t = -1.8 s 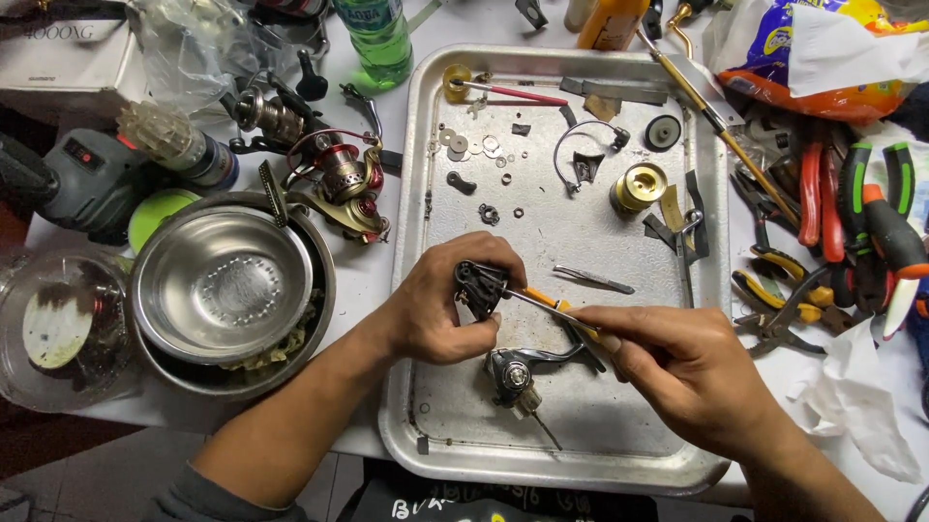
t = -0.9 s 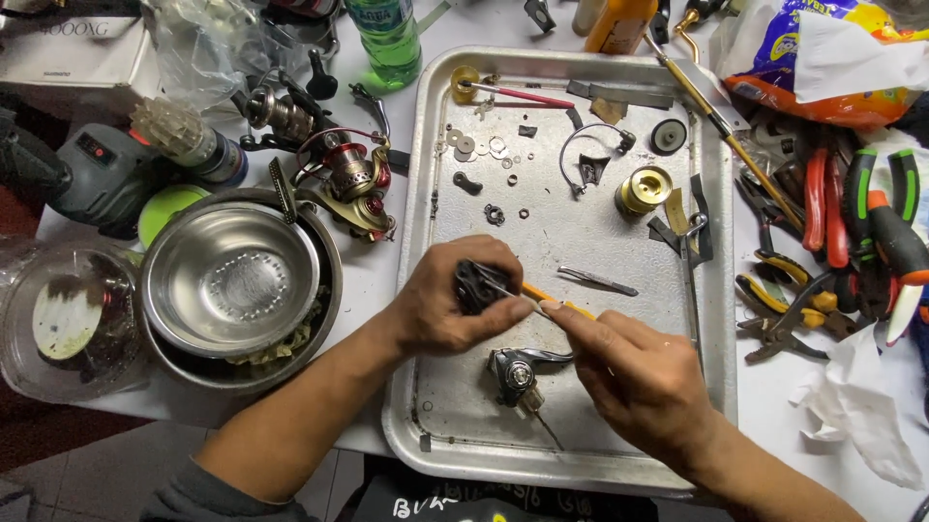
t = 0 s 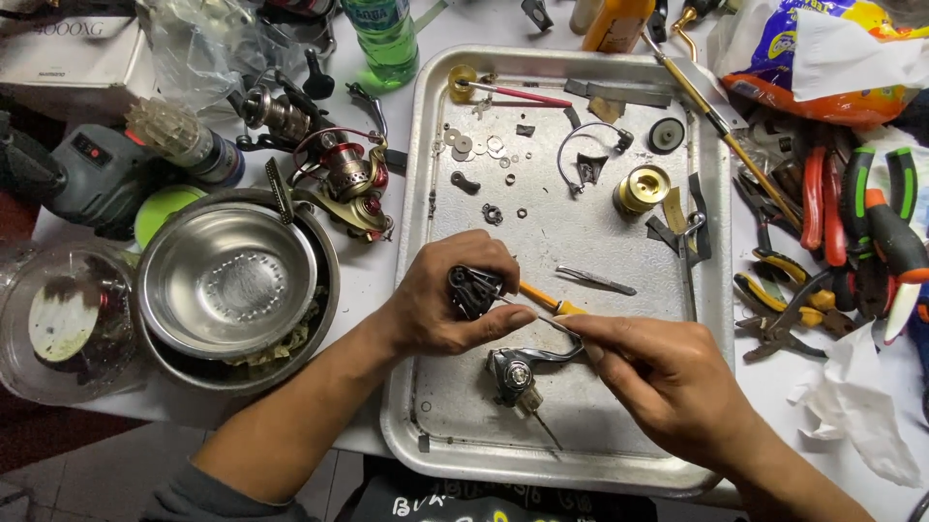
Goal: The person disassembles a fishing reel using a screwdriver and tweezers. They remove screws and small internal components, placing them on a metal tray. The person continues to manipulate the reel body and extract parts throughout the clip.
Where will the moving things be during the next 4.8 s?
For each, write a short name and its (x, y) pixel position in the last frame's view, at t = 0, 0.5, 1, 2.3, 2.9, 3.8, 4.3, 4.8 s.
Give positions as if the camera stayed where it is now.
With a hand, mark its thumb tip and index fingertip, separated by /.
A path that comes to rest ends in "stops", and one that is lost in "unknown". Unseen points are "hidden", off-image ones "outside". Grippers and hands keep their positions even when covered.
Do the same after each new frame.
black fishing reel rotor: (473, 290) (475, 287) (472, 274) (496, 300) (502, 304) (498, 304) (498, 313) (503, 318)
thin metal screwdriver: (546, 320) (543, 312) (541, 297) (566, 301) (569, 310) (561, 308) (562, 313) (570, 320)
left hand: (529, 317)/(517, 293) (532, 306)/(509, 290) (526, 294)/(509, 271) (516, 307)/(503, 286) (515, 313)/(492, 291) (510, 311)/(487, 293) (512, 322)/(491, 296) (512, 331)/(507, 300)
right hand: (588, 354)/(565, 325) (592, 354)/(563, 316) (578, 337)/(561, 301) (608, 325)/(594, 303) (611, 347)/(595, 320) (598, 338)/(586, 315) (600, 345)/(582, 321) (607, 352)/(589, 328)

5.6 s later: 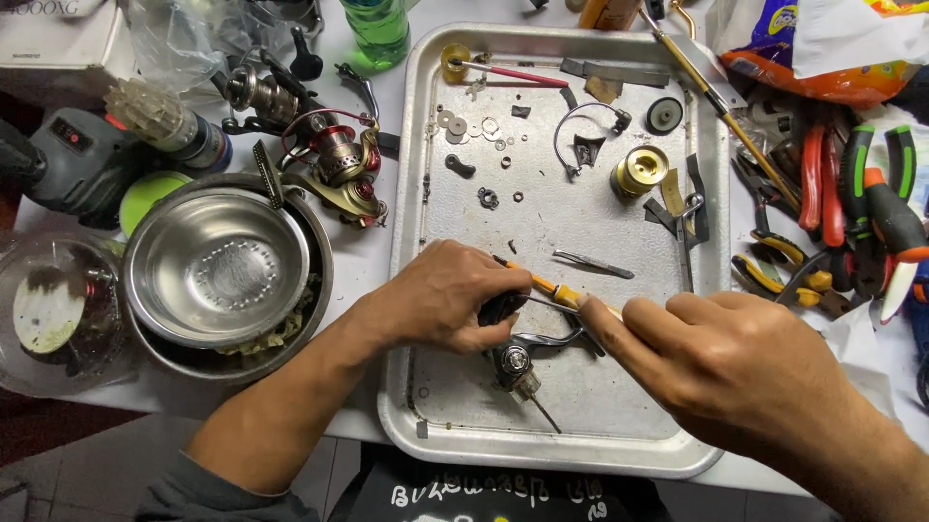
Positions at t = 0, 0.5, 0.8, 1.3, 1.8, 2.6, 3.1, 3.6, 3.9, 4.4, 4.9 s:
black fishing reel rotor: (502, 306) (510, 320) (498, 309) (491, 329) (486, 265) (497, 237) (503, 242) (499, 247) (491, 248) (495, 248) (491, 238)
thin metal screwdriver: (570, 310) (575, 314) (561, 291) (553, 297) (580, 234) (539, 258) (540, 256) (545, 270) (536, 274) (539, 272) (535, 266)
left hand: (508, 326)/(519, 304) (518, 341)/(514, 326) (512, 335)/(508, 319) (512, 364)/(506, 353) (511, 313)/(521, 263) (508, 264)/(523, 204) (507, 271)/(525, 218) (518, 285)/(523, 220) (516, 293)/(518, 225) (511, 286)/(524, 228) (511, 282)/(517, 185)
right hand: (643, 328)/(588, 300) (630, 332)/(595, 311) (611, 301)/(604, 298) (587, 289)/(594, 294) (612, 275)/(582, 256) (582, 302)/(554, 259) (571, 299)/(555, 262) (568, 301)/(568, 285) (558, 308)/(561, 309) (563, 303)/(562, 303) (559, 302)/(554, 274)

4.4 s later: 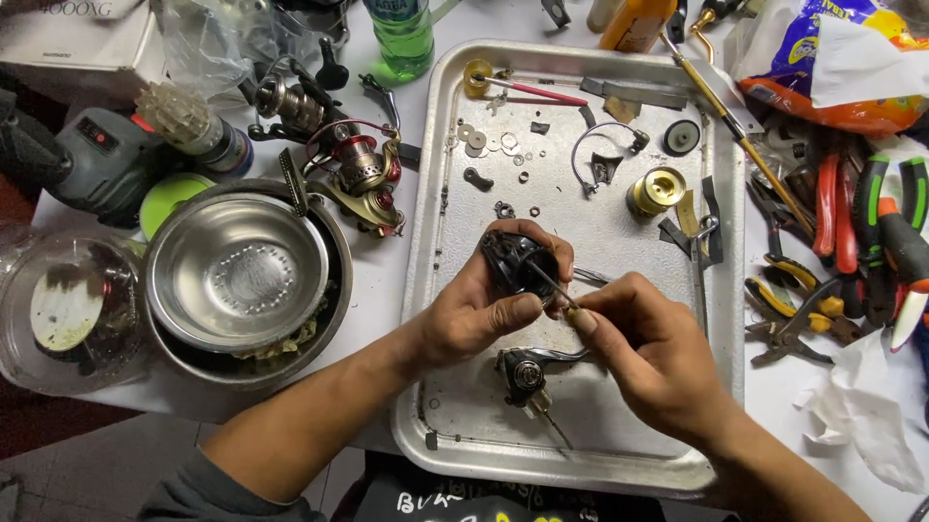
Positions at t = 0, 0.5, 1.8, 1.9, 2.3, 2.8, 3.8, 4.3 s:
thin metal screwdriver: (557, 289) (555, 283) (555, 293) (554, 293) (555, 291) (583, 282) (568, 274) (568, 269)
left hand: (535, 304)/(549, 246) (535, 299)/(541, 203) (541, 288)/(541, 250) (541, 287)/(542, 247) (549, 287)/(540, 245) (561, 291)/(543, 211) (550, 263)/(531, 212) (548, 260)/(531, 212)
right hand: (582, 321)/(580, 321) (579, 320)/(574, 292) (574, 327)/(573, 309) (575, 326)/(574, 311) (576, 324)/(575, 316) (613, 325)/(605, 295) (594, 310)/(589, 280) (594, 308)/(590, 280)

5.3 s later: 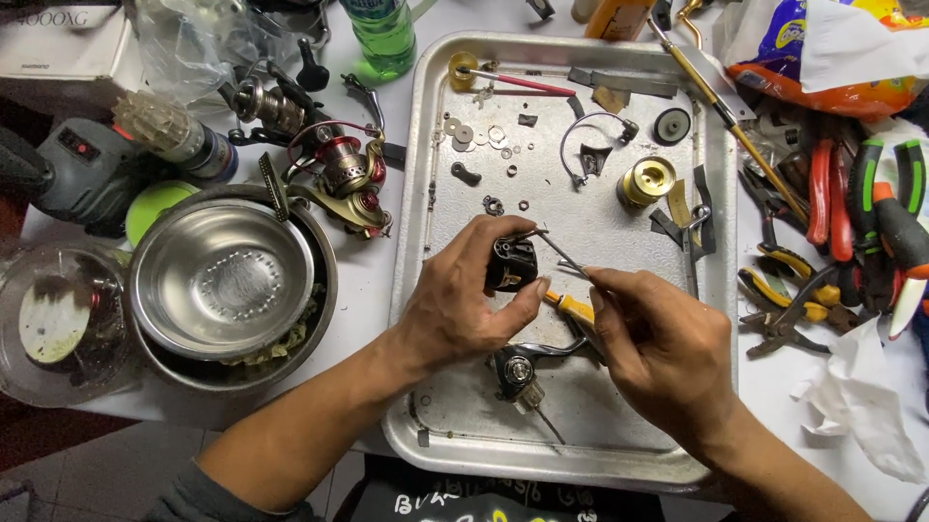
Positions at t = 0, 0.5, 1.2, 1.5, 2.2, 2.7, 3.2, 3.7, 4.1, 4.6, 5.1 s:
black fishing reel rotor: (511, 264) (507, 266) (485, 271) (473, 264) (442, 280) (442, 283) (474, 294) (503, 275) (505, 273) (518, 271) (493, 261)
thin metal screwdriver: (572, 262) (569, 261) (570, 261) (608, 237) (561, 262) (564, 178) (602, 214) (580, 286) (578, 287) (585, 284) (600, 271)
small bent wire lever: hidden hidden (568, 288) (568, 288) (563, 284) (553, 212) (546, 213) stops
left hand: (543, 286)/(528, 227) (541, 293)/(527, 230) (535, 274)/(530, 247) (525, 268)/(513, 237) (387, 266)/(481, 235) (367, 267)/(490, 243) (452, 301)/(523, 269) (534, 316)/(525, 260) (533, 329)/(530, 264) (543, 293)/(536, 244) (499, 289)/(524, 251)
right hand: (597, 297)/(590, 279) (593, 299)/(588, 279) (596, 295)/(592, 278) (609, 275)/(615, 265) (583, 295)/(587, 283) (572, 221)/(579, 213) (601, 258)/(606, 258) (620, 307)/(607, 290) (618, 295)/(609, 287) (622, 293)/(614, 286) (658, 298)/(634, 275)

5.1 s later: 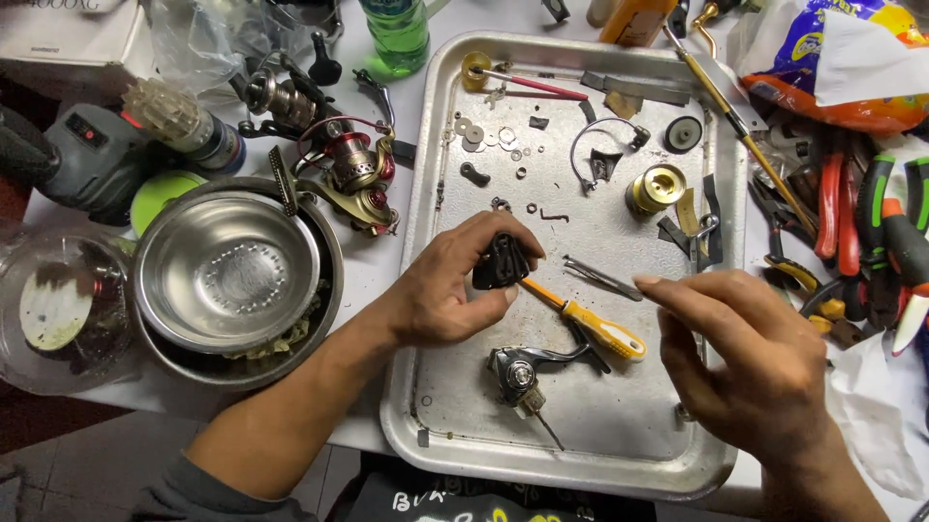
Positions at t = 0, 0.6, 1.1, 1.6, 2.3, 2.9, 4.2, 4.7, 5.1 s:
black fishing reel rotor: (501, 262) (514, 299) (512, 305) (509, 305) (511, 318) (504, 300) (508, 266) (511, 273) (514, 275)
thin metal screwdriver: (610, 277) (593, 312) (576, 315) (578, 315) (566, 326) (574, 309) (575, 284) (573, 293) (575, 295)
left hand: (506, 291)/(533, 253) (538, 334)/(565, 290) (536, 345)/(557, 307) (529, 341)/(551, 309) (530, 354)/(556, 335) (525, 338)/(539, 294) (550, 294)/(527, 234) (544, 291)/(538, 250) (548, 292)/(540, 249)
right hand: (667, 306)/(644, 282) (647, 328)/(627, 316) (619, 334)/(603, 319) (619, 336)/(607, 321) (609, 343)/(597, 329) (615, 330)/(603, 316) (606, 315)/(597, 287) (602, 328)/(596, 306) (605, 333)/(599, 308)

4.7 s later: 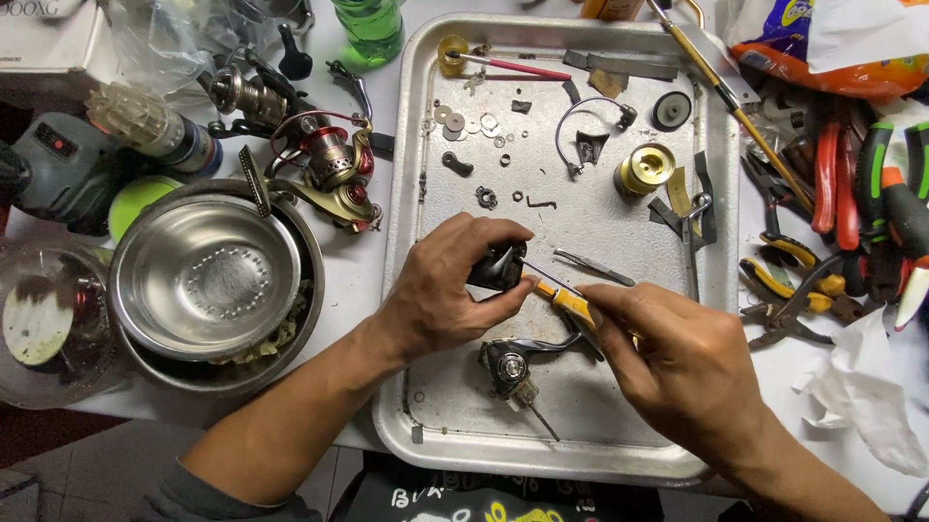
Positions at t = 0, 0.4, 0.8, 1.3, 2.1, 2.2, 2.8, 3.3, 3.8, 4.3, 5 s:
black fishing reel rotor: (496, 267) (500, 269) (499, 270) (500, 276) (502, 317) (503, 318) (493, 282) (494, 269) (499, 281) (491, 271) (499, 303)
thin metal screwdriver: (560, 284) (563, 286) (561, 286) (569, 288) (567, 325) (565, 325) (561, 291) (582, 284) (575, 292) (584, 291) (585, 310)
left hand: (531, 284)/(523, 241) (536, 284)/(525, 241) (535, 287)/(525, 241) (534, 297)/(531, 249) (523, 354)/(546, 324) (524, 354)/(548, 324) (525, 317)/(528, 270) (529, 298)/(531, 251) (524, 292)/(527, 259) (522, 298)/(529, 262) (522, 329)/(539, 299)
right hand: (591, 319)/(584, 297) (594, 324)/(588, 299) (591, 319)/(583, 297) (603, 320)/(595, 289) (623, 331)/(598, 319) (613, 334)/(589, 321) (599, 305)/(579, 297) (618, 299)/(619, 296) (596, 304)/(609, 302) (621, 302)/(629, 309) (621, 319)/(624, 316)

